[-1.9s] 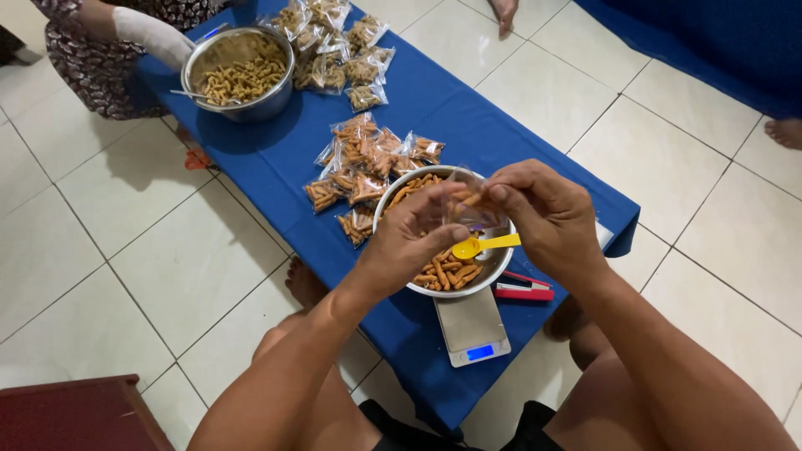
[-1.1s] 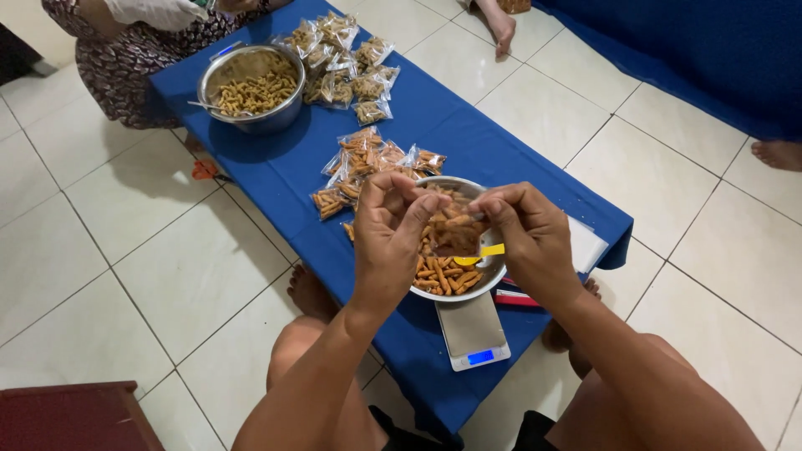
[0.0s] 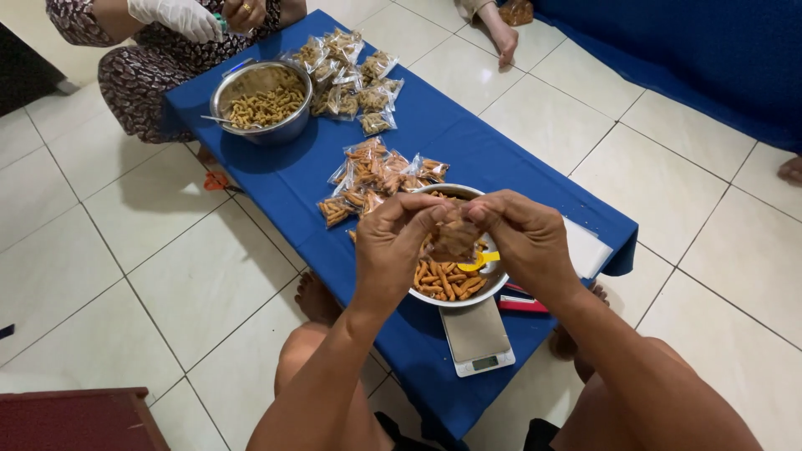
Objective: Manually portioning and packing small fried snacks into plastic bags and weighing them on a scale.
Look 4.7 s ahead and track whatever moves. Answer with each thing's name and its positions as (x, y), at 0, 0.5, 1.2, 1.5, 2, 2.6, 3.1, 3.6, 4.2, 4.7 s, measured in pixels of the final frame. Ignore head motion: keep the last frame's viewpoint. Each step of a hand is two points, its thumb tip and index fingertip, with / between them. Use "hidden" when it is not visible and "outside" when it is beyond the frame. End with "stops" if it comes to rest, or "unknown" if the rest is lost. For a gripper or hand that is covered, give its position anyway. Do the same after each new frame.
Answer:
clear bag filled with orange snacks: (452, 234) (455, 238) (468, 258) (475, 262) (471, 260) (459, 240) (458, 240) (458, 245) (474, 254) (469, 246)
left hand: (446, 208)/(448, 205) (454, 213)/(455, 205) (445, 222)/(453, 211) (444, 231)/(455, 223) (436, 230)/(456, 230) (447, 220)/(441, 198) (444, 218)/(442, 188) (459, 220)/(460, 214) (449, 226)/(460, 214) (439, 226)/(454, 220)
right hand: (473, 208)/(462, 214) (469, 213)/(457, 218) (486, 223)/(473, 208) (498, 228)/(483, 218) (501, 236)/(487, 236) (481, 235)/(474, 199) (484, 217)/(469, 216) (480, 215)/(470, 219) (495, 221)/(483, 212) (505, 224)/(490, 227)

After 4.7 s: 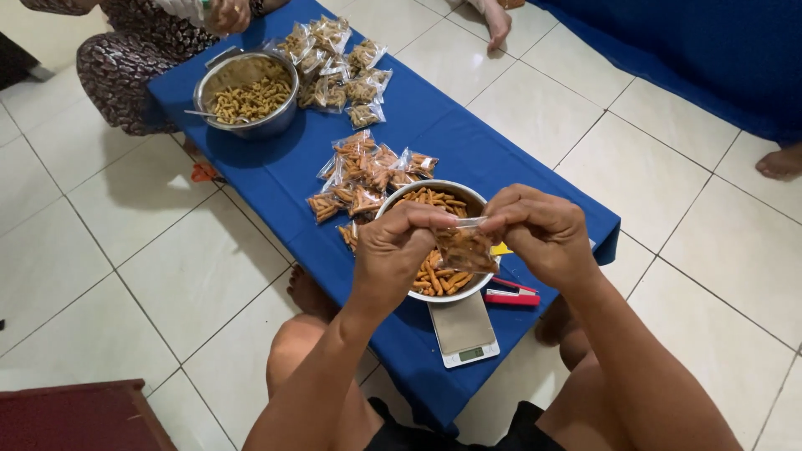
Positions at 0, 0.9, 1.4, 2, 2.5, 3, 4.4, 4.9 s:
clear bag filled with orange snacks: (465, 247) (440, 238) (440, 241) (448, 236) (447, 243) (459, 242) (442, 235) (441, 240)
left hand: (436, 228)/(451, 223) (425, 217)/(416, 201) (425, 214)/(417, 202) (446, 222)/(443, 199) (428, 210)/(434, 204) (429, 222)/(435, 217) (453, 229)/(449, 206) (439, 224)/(446, 222)
right hand: (499, 225)/(484, 229) (462, 221)/(456, 221) (458, 233)/(448, 215) (468, 215)/(454, 215) (464, 214)/(449, 214) (483, 212)/(475, 207) (463, 226)/(459, 225) (461, 227)/(457, 229)

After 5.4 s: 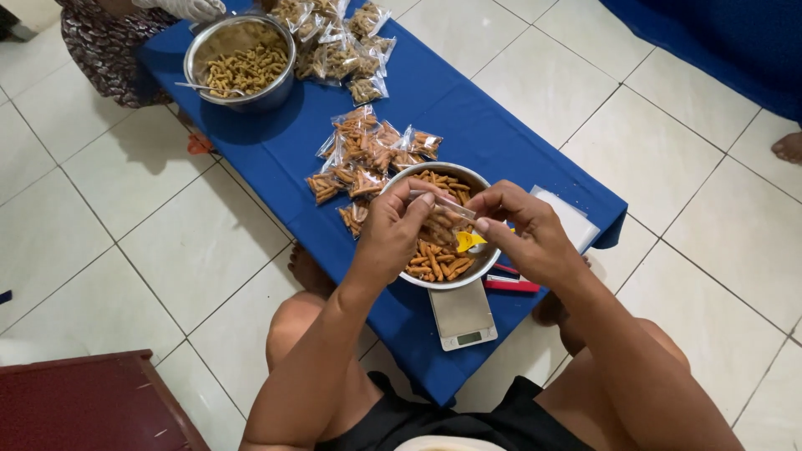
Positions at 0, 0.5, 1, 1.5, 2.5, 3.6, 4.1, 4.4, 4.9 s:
clear bag filled with orange snacks: (440, 222) (446, 226) (442, 232) (434, 235) (450, 248) (452, 254) (451, 254) (452, 251) (455, 244)
red stapler: (511, 281) (511, 281) (511, 281) (509, 270) (499, 248) (469, 254) (467, 249) (473, 253) (502, 221)
left hand: (427, 194)/(443, 196) (451, 209)/(454, 197) (450, 208)/(456, 211) (436, 215)/(440, 219) (451, 233)/(459, 237) (456, 240)/(455, 241) (453, 238)/(451, 241) (453, 239)/(447, 243) (461, 228)/(466, 227)
right hand: (477, 221)/(470, 216) (474, 211)/(467, 218) (476, 228)/(473, 232) (508, 281)/(514, 265) (495, 264)/(492, 240) (466, 265)/(474, 253) (459, 259)/(469, 253) (460, 270)/(462, 253) (474, 240)/(477, 227)

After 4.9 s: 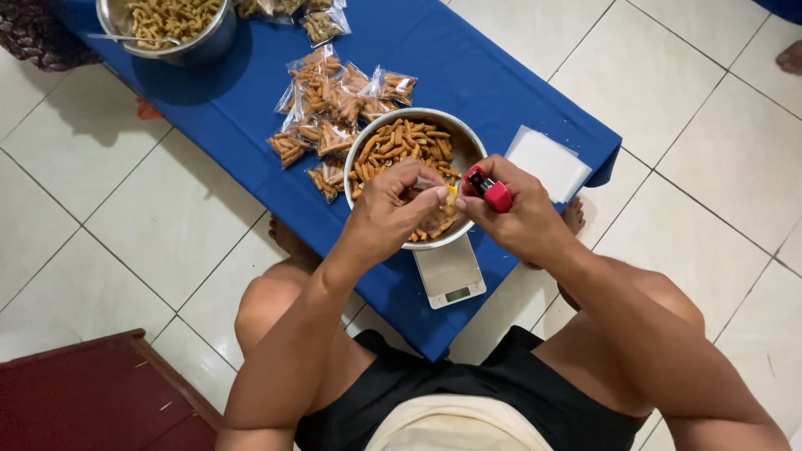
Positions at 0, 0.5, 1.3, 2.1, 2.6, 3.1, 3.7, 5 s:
clear bag filled with orange snacks: (439, 213) (446, 215) (440, 219) (436, 222) (431, 222) (427, 222) (422, 202) (333, 102)
red stapler: (489, 189) (515, 192) (483, 215) (459, 213) (454, 208) (461, 215) (498, 236) (515, 235)
left hand: (444, 196)/(450, 193) (433, 178)/(441, 179) (435, 195)/(444, 195) (439, 192)/(446, 195) (436, 194)/(442, 194) (435, 195)/(435, 201) (412, 170)/(423, 148) (318, 93)/(323, 88)
right hand: (461, 206)/(463, 191) (478, 200)/(487, 189) (469, 229)/(468, 192) (452, 219)/(464, 198) (450, 217)/(459, 200) (452, 220)/(450, 205) (490, 248)/(497, 224) (559, 219)/(570, 221)

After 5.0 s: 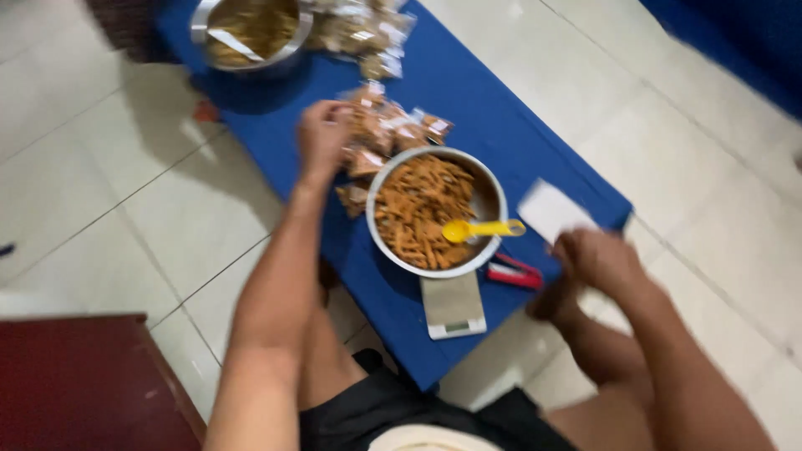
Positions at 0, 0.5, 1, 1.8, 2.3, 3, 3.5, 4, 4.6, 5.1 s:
empty clear plastic bag: hidden (542, 194) (547, 195) (503, 180) (476, 203) (473, 214) (472, 198) (475, 169) (470, 181) (470, 203)
left hand: (344, 113)/(349, 109) (358, 123)/(361, 122) (400, 135)/(400, 134) (503, 165)/(512, 170) (472, 192)/(472, 189) (467, 212)/(473, 208) (475, 197)/(455, 195) (458, 175)/(454, 191) (477, 192)/(465, 200) (476, 233)/(490, 167)
right hand: (558, 253)/(568, 256) (548, 209)/(567, 206) (547, 205)/(555, 203) (495, 192)/(507, 203) (490, 198)/(487, 200) (480, 209)/(477, 199) (487, 192)/(477, 193) (490, 182)/(484, 177) (481, 215)/(479, 200) (472, 227)/(461, 226)

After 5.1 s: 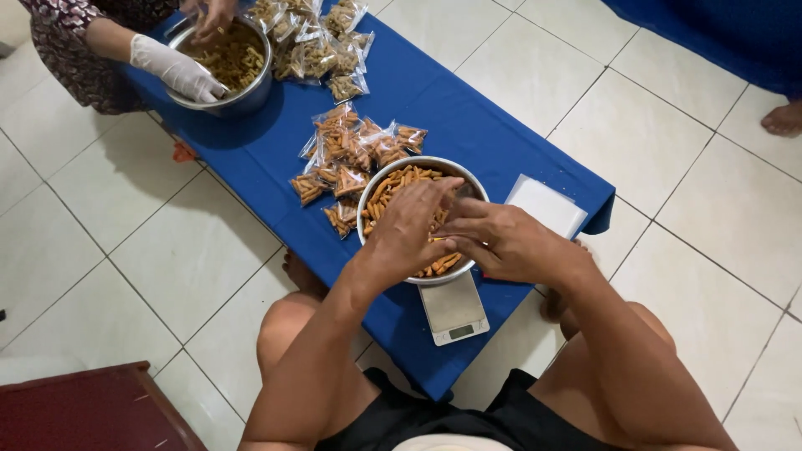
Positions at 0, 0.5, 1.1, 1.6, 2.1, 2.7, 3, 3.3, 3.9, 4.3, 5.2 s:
empty clear plastic bag: (446, 215) (453, 222) (445, 230) (441, 226) (426, 222) (396, 193) (389, 190) stops
yellow plastic measuring spoon: (458, 235) (458, 235) (458, 235) (458, 235) (463, 233) (454, 177) (457, 211) (461, 202) (462, 205) (464, 223) (455, 234)
left hand: (457, 244)/(461, 180) (457, 236)/(456, 205) (452, 245)/(457, 225) (451, 249)/(456, 221) (441, 241)/(443, 214) (416, 208)/(415, 184) (410, 207)/(407, 182) (419, 204)/(414, 176) (412, 208)/(412, 187) (416, 207)/(412, 181) (411, 204)/(406, 181)
right hand: (451, 238)/(441, 238) (471, 243)/(460, 221) (476, 237)/(444, 233) (459, 239)/(440, 225) (470, 230)/(479, 225) (474, 189)/(466, 180) (465, 217)/(473, 213) (465, 210)/(471, 203) (471, 208)/(476, 206) (471, 218)/(475, 218) (461, 241)/(453, 226)

